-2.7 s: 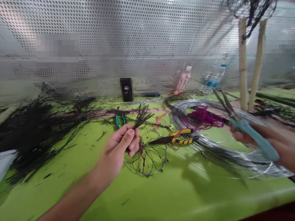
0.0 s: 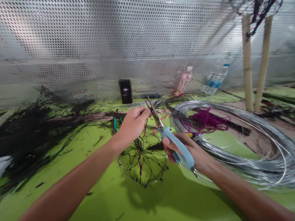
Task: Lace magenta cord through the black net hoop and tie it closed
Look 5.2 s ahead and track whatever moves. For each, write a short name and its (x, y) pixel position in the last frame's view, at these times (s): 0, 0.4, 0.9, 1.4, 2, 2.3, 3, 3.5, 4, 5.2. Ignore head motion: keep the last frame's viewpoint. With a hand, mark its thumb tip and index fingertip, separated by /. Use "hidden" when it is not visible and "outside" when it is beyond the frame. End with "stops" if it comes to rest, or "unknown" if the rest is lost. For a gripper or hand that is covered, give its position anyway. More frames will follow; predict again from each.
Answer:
light blue scissors: (168, 134) (170, 132) (183, 121) (201, 129) stops
magenta cord: (146, 128) (149, 126) (145, 122) (146, 128) (147, 140) (151, 140) (156, 138) (147, 149) (144, 143) (147, 147)
left hand: (150, 110)/(151, 117) (151, 110)/(151, 116) (147, 108)/(146, 115) (148, 127)/(148, 140) (142, 137)/(146, 134) (142, 140)/(139, 136) (147, 145)/(147, 143) (141, 140)/(141, 140) (139, 136)/(139, 135) (147, 143)/(146, 142)
right hand: (158, 140)/(169, 149) (160, 139)/(176, 150) (174, 128)/(186, 137) (146, 144)/(142, 142) (151, 149)/(167, 166) (156, 147)/(164, 165) (158, 131)/(160, 142) (152, 166)/(158, 175) (155, 158)/(162, 163) (150, 150)/(151, 157)

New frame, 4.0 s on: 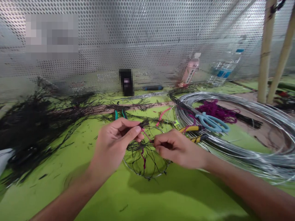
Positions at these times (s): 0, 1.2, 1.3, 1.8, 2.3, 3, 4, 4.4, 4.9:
black net hoop: (146, 155) (148, 156) (148, 157) (149, 157) (148, 156) (149, 156) (151, 152) stops
magenta cord: (147, 136) (150, 141) (153, 138) (153, 140) (148, 145) (148, 147) (159, 131) (157, 134) (157, 136)
left hand: (142, 129)/(142, 127) (150, 136)/(149, 135) (153, 141)/(153, 139) (152, 142)/(161, 142) (148, 146)/(148, 148) (143, 146)/(145, 152) (157, 164)/(159, 136) (157, 163)/(165, 144) (149, 158)/(160, 137)
right hand: (159, 152)/(166, 157) (154, 144)/(155, 151) (154, 135)/(155, 141) (158, 142)/(155, 148) (152, 145)/(151, 154) (154, 146)/(147, 144) (162, 138)/(158, 138) (162, 143)/(166, 147) (163, 144)/(161, 150)

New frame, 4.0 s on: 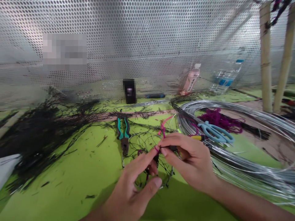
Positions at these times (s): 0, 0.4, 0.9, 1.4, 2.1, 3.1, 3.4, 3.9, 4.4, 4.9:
black net hoop: (152, 163) (153, 163) (152, 164) (153, 164) (152, 166) (147, 170) (149, 170) (148, 160) stops
magenta cord: (160, 141) (159, 144) (158, 147) (163, 146) (154, 150) (138, 151) (144, 150) (157, 155) (160, 155) (158, 147)
left hand: (159, 176)/(161, 146) (158, 174)/(166, 155) (151, 169)/(162, 148) (150, 168)/(163, 148) (150, 158)/(156, 162) (143, 153)/(141, 153) (148, 149)/(148, 151) (162, 173)/(156, 187) (169, 187)/(162, 198) (173, 193)/(160, 207)
right hand: (163, 148)/(159, 149) (163, 154)/(167, 159) (165, 155)/(162, 162) (164, 157)/(160, 158) (162, 164)/(156, 164) (154, 155)/(141, 160) (149, 155)/(148, 161) (152, 149)/(155, 153) (153, 141)/(156, 145) (157, 141)/(161, 146)

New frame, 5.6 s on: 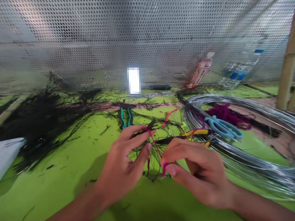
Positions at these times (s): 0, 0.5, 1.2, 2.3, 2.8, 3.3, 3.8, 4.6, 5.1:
black net hoop: (152, 155) (153, 155) (157, 158) (156, 158) (155, 156) (156, 149) (154, 153) (158, 169) (164, 163)
magenta cord: (158, 149) (157, 139) (167, 148) (164, 158) (161, 158) (164, 153) (160, 159) (165, 210) (165, 210)
left hand: (151, 145)/(159, 139) (150, 141)/(157, 150) (158, 155)/(166, 166) (162, 158)/(169, 150) (154, 154)/(158, 156) (157, 170)/(164, 175) (158, 166)/(161, 153) (154, 144)/(162, 140) (156, 178)/(173, 155)
right hand: (165, 166)/(163, 172) (161, 142)/(164, 146) (163, 149)/(163, 148) (162, 164)/(164, 162) (172, 155)/(159, 144) (169, 130)/(172, 133) (160, 155)/(157, 156) (165, 154)/(171, 169) (183, 153)/(177, 166)

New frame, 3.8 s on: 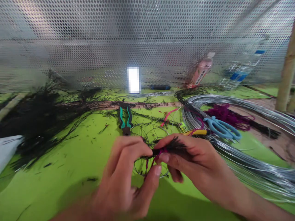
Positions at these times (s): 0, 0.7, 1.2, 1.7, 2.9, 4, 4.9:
black net hoop: (151, 152) (155, 169) (161, 163) (152, 155) (155, 156) (154, 157) (150, 151)
magenta cord: (157, 158) (160, 210) (160, 210) (167, 151) (177, 154) (160, 131) hidden
left hand: (154, 165)/(158, 152) (151, 144)/(159, 139) (153, 177)/(171, 155) (157, 149)/(159, 147) (163, 134)/(169, 134) (160, 136)/(166, 145) (161, 170)/(157, 170)
right hand: (157, 155)/(154, 155) (162, 153)/(168, 168) (180, 152)/(174, 166) unknown

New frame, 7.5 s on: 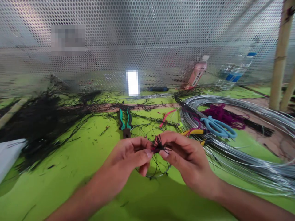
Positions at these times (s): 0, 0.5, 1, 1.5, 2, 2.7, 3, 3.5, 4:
magenta cord: (153, 149) (154, 149) (157, 149) (164, 150) (161, 142) (167, 156) (160, 149) (153, 146) (157, 156)
left hand: (154, 151)/(157, 157) (155, 151)/(160, 157) (151, 155)/(151, 160) (161, 161)/(165, 168) (159, 151)/(160, 164) (168, 159)/(173, 152) (163, 156)/(164, 156) (163, 155)/(161, 161) (152, 155)/(153, 163)
right hand: (159, 151)/(157, 149) (163, 150)/(155, 147) (166, 145)/(160, 145) (161, 138)/(158, 133) (166, 149)/(161, 137) (177, 162)/(160, 141) (167, 155)/(165, 142) (161, 170)/(172, 185) (164, 154)/(165, 159)

